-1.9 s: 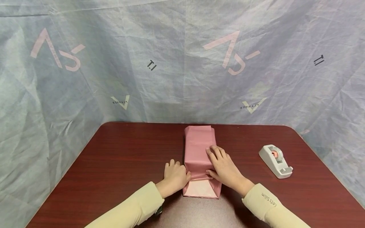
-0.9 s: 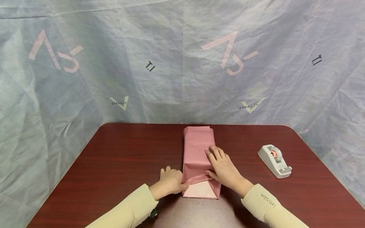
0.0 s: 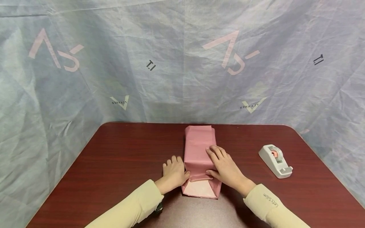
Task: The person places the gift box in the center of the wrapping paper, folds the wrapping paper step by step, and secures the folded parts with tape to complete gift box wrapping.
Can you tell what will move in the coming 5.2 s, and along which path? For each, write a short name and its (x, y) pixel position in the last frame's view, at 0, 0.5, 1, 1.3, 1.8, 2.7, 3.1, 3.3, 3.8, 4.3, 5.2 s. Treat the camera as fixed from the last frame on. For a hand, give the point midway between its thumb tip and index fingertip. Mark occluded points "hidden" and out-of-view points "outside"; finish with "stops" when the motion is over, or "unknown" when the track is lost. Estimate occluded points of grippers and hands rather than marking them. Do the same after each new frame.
left hand: (186, 169) (194, 159) stops
right hand: (207, 161) (216, 164) (217, 174) (216, 178) (219, 181) (217, 180) (217, 177) (217, 178) (216, 174) (219, 178) (224, 183)

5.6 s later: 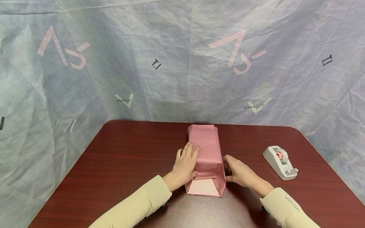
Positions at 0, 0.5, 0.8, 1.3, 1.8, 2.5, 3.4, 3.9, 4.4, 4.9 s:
right hand: (223, 173) (218, 166) (217, 166) (212, 163) (216, 164) (214, 163) (211, 162) stops

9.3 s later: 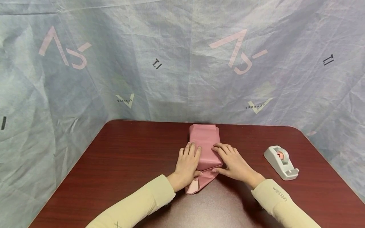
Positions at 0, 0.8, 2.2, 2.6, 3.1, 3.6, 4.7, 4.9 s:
left hand: (202, 161) (203, 160) (195, 155) (191, 171) (192, 171) (191, 175) (195, 177) (197, 178)

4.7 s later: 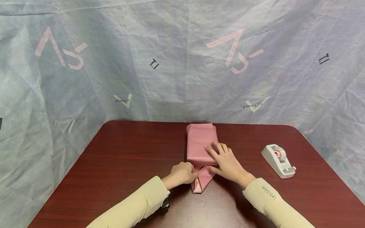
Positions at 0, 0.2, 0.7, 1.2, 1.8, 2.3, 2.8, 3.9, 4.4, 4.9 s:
left hand: (194, 176) (195, 178) (195, 181) (198, 179) (197, 176) (190, 171) (191, 159) (192, 163) (190, 163) (189, 161)

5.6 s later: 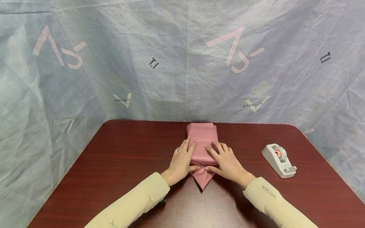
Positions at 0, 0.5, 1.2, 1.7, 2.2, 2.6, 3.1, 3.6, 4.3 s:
right hand: (206, 158) (207, 159) (206, 159) (206, 160) (206, 159) (206, 159) (211, 163) stops

